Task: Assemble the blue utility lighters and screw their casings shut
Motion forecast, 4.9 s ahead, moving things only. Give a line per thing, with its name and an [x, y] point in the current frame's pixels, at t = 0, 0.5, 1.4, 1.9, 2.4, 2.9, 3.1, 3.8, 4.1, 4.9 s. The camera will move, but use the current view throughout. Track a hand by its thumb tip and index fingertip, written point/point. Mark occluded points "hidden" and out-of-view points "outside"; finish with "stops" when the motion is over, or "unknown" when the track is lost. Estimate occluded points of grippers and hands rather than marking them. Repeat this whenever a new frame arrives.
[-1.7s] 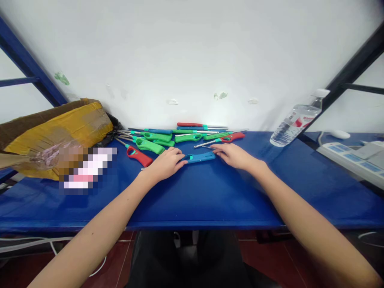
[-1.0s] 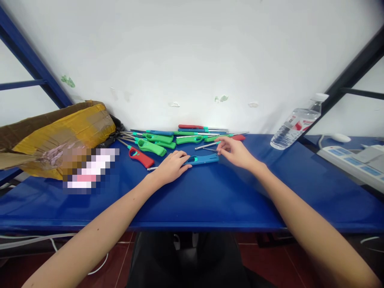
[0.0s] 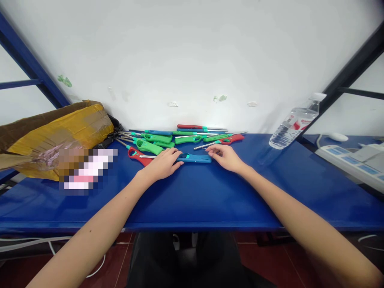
blue utility lighter: [192, 158] [191, 159] [191, 159] [191, 159] [191, 159] [193, 157] [193, 158] [193, 157] [193, 159] [199, 160]
left hand: [183, 162]/[184, 154] [183, 161]/[185, 154] [182, 163]/[185, 155] [181, 163]/[183, 154] [171, 162]/[178, 158] [175, 158]/[180, 156] [177, 160]/[181, 157] [178, 159]/[178, 159] [177, 162]/[179, 161] [197, 174]/[201, 159]
right hand: [209, 153]/[206, 152] [207, 154]/[205, 154] [211, 156]/[206, 156] [211, 156]/[206, 156] [213, 156]/[211, 157] stops

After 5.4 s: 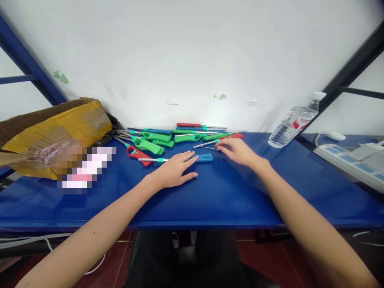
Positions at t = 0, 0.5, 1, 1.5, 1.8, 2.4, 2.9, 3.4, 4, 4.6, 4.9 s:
small thin screwdriver: [214, 149] [216, 151] [222, 135] [224, 138] [219, 139] [220, 139] [220, 139] [220, 139] [221, 140] [219, 141] [216, 140]
right hand: [219, 148]/[215, 149] [223, 152]/[221, 152] [222, 135]/[225, 127] [229, 126]/[228, 121] [221, 132]/[219, 125] [224, 130]/[221, 124] [222, 131]/[220, 125] [222, 131]/[221, 125] [222, 133]/[219, 127] [222, 133]/[223, 134] [218, 121]/[212, 129]

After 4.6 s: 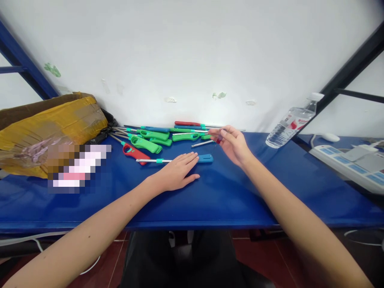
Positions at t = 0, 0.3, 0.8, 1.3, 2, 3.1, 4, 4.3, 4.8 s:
blue utility lighter: [200, 159] [200, 159] [200, 159] [200, 159] [191, 160] [195, 157] stops
left hand: [199, 177]/[201, 160] [197, 173]/[201, 159] [197, 174]/[201, 160] [196, 175]/[200, 159] [173, 164]/[177, 154] [180, 161]/[184, 158] [181, 159]/[179, 158] stops
right hand: [220, 132]/[221, 133] [217, 120]/[211, 128] [221, 126]/[224, 129] [222, 123]/[218, 127] [227, 117]/[223, 128] [222, 124]/[225, 127] [221, 125]/[225, 126] [231, 116]/[224, 127] [230, 119]/[227, 122]

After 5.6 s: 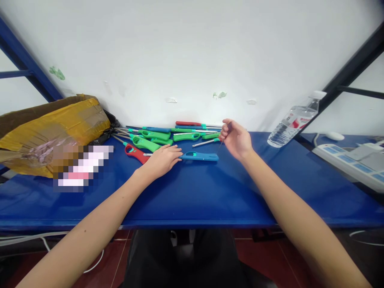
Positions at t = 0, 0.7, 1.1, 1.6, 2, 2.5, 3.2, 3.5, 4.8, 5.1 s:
right hand: [230, 120]/[226, 122] [229, 121]/[227, 125] [221, 131]/[224, 133] [224, 122]/[220, 128] [221, 126]/[226, 130] [224, 125]/[225, 127] [229, 120]/[225, 126] [224, 124]/[227, 129] [232, 120]/[227, 131] [226, 124]/[225, 132]

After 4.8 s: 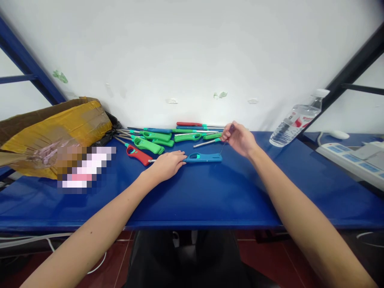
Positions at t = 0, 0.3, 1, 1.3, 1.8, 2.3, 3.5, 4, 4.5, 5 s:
right hand: [233, 120]/[228, 131] [227, 124]/[226, 133] [232, 120]/[230, 129] [229, 125]/[226, 129] [225, 124]/[223, 130] [223, 129]/[220, 132] [223, 130]/[222, 134] [231, 118]/[224, 125] [221, 127]/[221, 131] [224, 125]/[221, 130]

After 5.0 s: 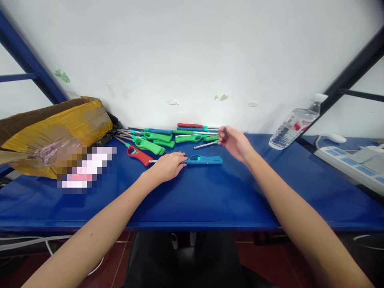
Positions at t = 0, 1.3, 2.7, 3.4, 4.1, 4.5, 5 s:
blue utility lighter: [201, 161] [201, 160] [199, 152] [198, 154] [196, 155] stops
small thin screwdriver: [223, 142] [211, 151] [202, 156] hidden hidden hidden hidden
left hand: [185, 164]/[189, 160] [184, 164]/[188, 159] [181, 155]/[182, 152] [184, 159]/[185, 154] [187, 159]/[189, 156] [187, 158]/[188, 150] [186, 158]/[188, 154]
right hand: [226, 127]/[222, 132] [216, 152]/[216, 149] [207, 155]/[203, 153] [207, 156]/[203, 155] [205, 158]/[202, 157] [203, 159]/[200, 156] [202, 162]/[201, 161]

